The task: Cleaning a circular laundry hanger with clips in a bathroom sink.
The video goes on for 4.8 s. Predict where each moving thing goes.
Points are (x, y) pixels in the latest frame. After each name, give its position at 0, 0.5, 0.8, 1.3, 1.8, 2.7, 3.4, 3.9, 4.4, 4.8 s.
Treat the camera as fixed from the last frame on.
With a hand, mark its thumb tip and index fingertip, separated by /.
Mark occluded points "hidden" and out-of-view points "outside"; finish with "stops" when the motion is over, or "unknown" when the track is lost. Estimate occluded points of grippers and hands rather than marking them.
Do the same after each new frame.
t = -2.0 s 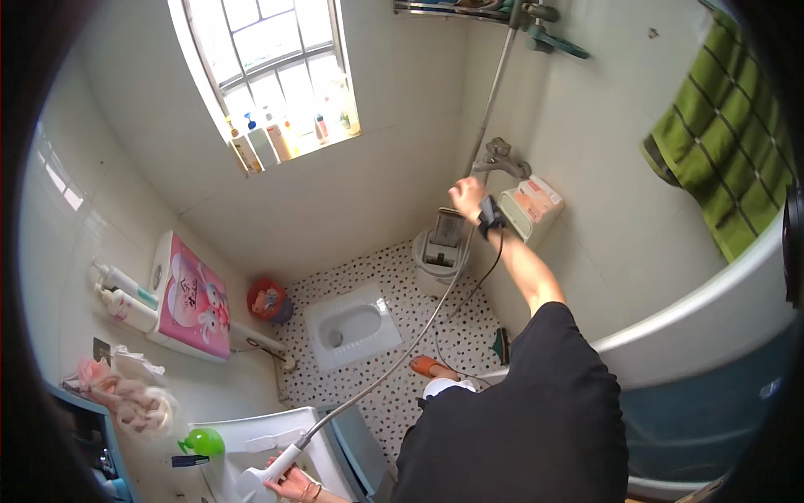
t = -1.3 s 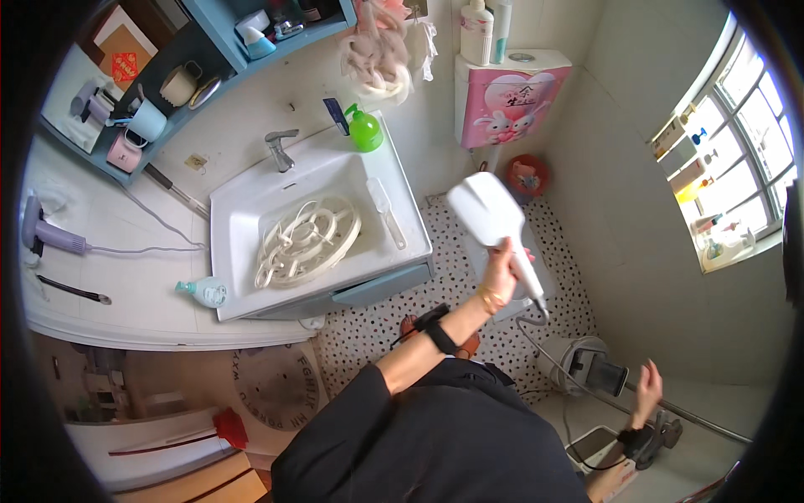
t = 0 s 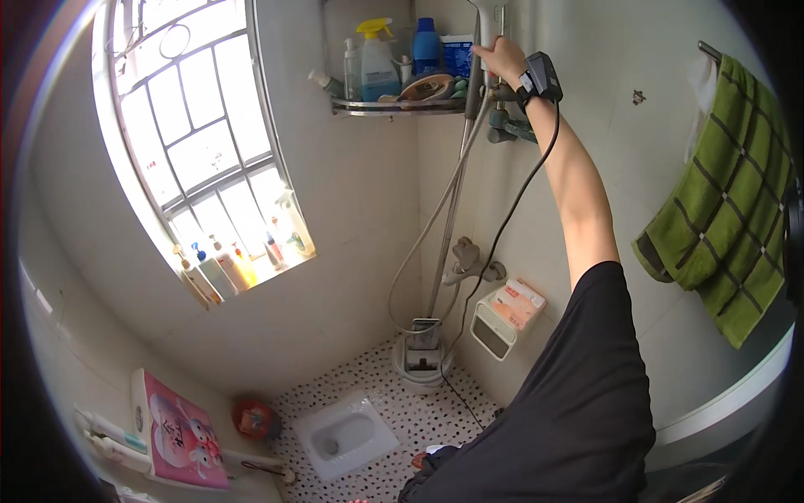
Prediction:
left hand: outside/(352, 501) outside outside unknown

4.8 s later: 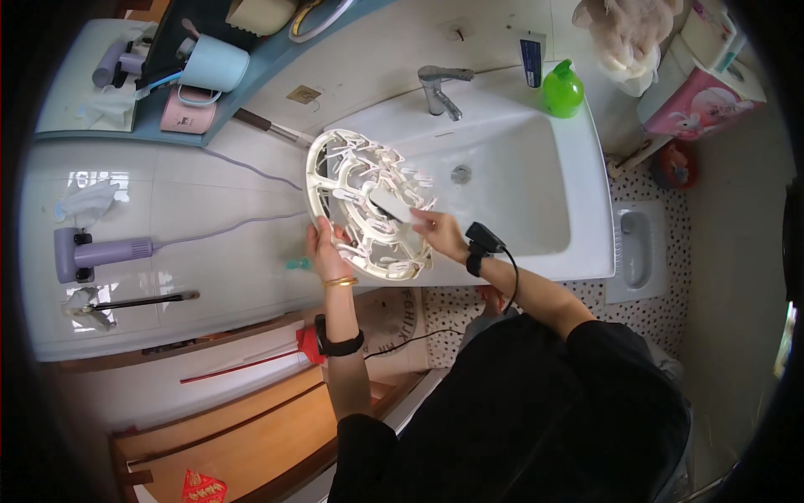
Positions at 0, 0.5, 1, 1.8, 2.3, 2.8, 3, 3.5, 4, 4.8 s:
white scrubbing brush: (401, 211) (394, 213) (468, 181) (390, 215) (472, 182) (384, 217) (389, 208) (397, 214) (481, 192) (409, 196)
left hand: (321, 216)/(328, 224) (320, 217)/(329, 223) (306, 233)/(320, 236) (304, 234)/(320, 237) (304, 234)/(320, 237) (303, 234)/(319, 237) (303, 233)/(320, 237) (304, 233)/(319, 236) stops
right hand: (415, 225)/(415, 209) (414, 222)/(412, 211) (479, 197)/(479, 186) (408, 224)/(408, 218) (479, 196)/(484, 190) (403, 227)/(406, 224) (406, 222)/(410, 219) (416, 220)/(417, 216) (498, 204)/(500, 197) (433, 212)/(430, 203)

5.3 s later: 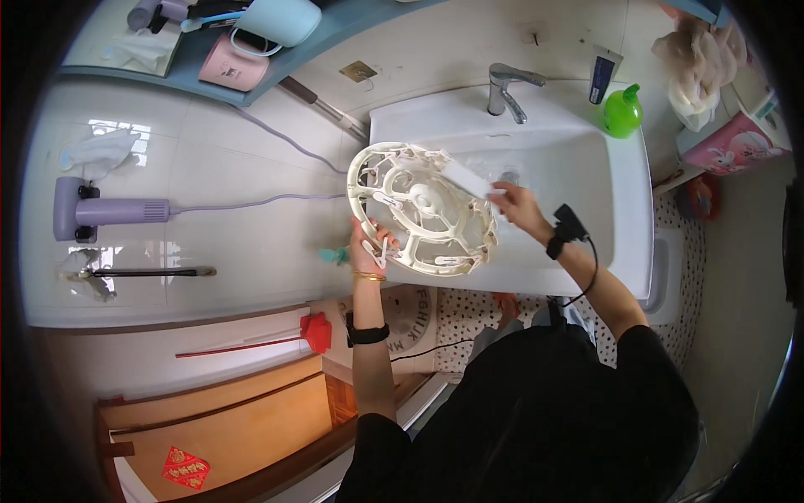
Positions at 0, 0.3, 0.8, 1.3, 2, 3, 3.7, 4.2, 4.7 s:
white scrubbing brush: (475, 184) (390, 194) (425, 193) (507, 185) (410, 193) (409, 185) (508, 197) (393, 171) (397, 164)
left hand: (349, 218)/(374, 224) (352, 219)/(377, 224) (363, 213)/(387, 221) (359, 223)/(384, 226) (357, 235)/(389, 237) (354, 229)/(384, 234) (355, 225)/(383, 234) (352, 225)/(385, 229) (355, 222)/(389, 228)
right hand: (491, 198)/(494, 190) (413, 194)/(411, 187) (438, 195)/(439, 189) (521, 191)/(523, 183) (428, 196)/(432, 189) (424, 193)/(427, 184) (514, 202)/(524, 213) (397, 173)/(414, 167) (405, 166)/(417, 180)

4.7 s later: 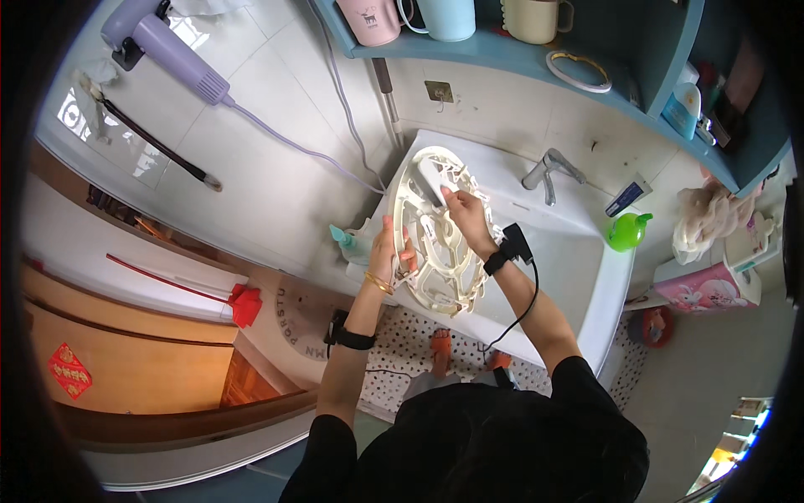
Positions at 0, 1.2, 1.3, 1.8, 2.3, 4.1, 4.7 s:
round cream clip hanger: (438, 231) (447, 235) (446, 235) (447, 235) (444, 241) (456, 238) (454, 240)
white scrubbing brush: (436, 186) (445, 178) (450, 188) (436, 202) (433, 197) hidden (488, 230)
left hand: (380, 217)/(405, 237) (391, 216)/(413, 237) (390, 217)/(414, 237) (392, 214)/(416, 234) (389, 218)/(415, 237) (387, 232)/(406, 252) (394, 234)/(405, 251)
right hand: (444, 192)/(444, 209) (453, 180)/(464, 195) (459, 192)/(466, 208) (444, 205)/(455, 215) (442, 205)/(457, 213) (537, 277)/(547, 272) (494, 246)/(500, 247)

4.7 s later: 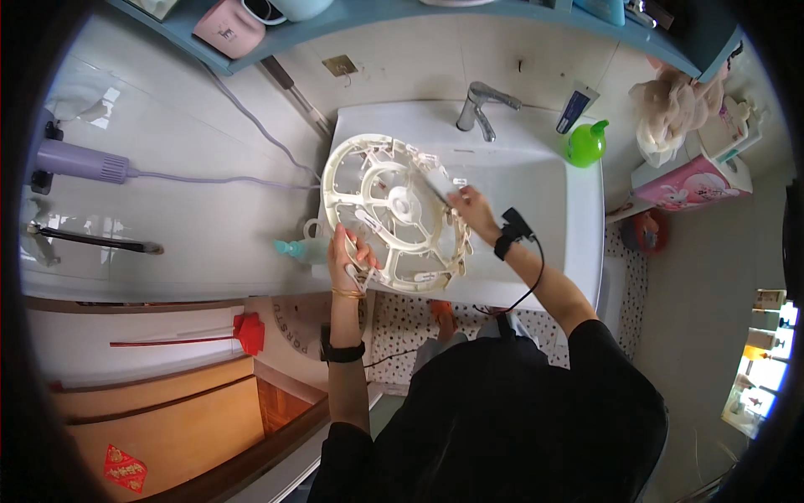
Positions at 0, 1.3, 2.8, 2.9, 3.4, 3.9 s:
white scrubbing brush: (438, 185) (450, 272) (498, 232) (518, 225) (458, 269) (466, 264)
right hand: (449, 200)/(456, 198) (450, 274)/(450, 262) (499, 237)/(505, 227) (512, 233)/(518, 223) (462, 273)/(461, 260) (470, 266)/(469, 257)

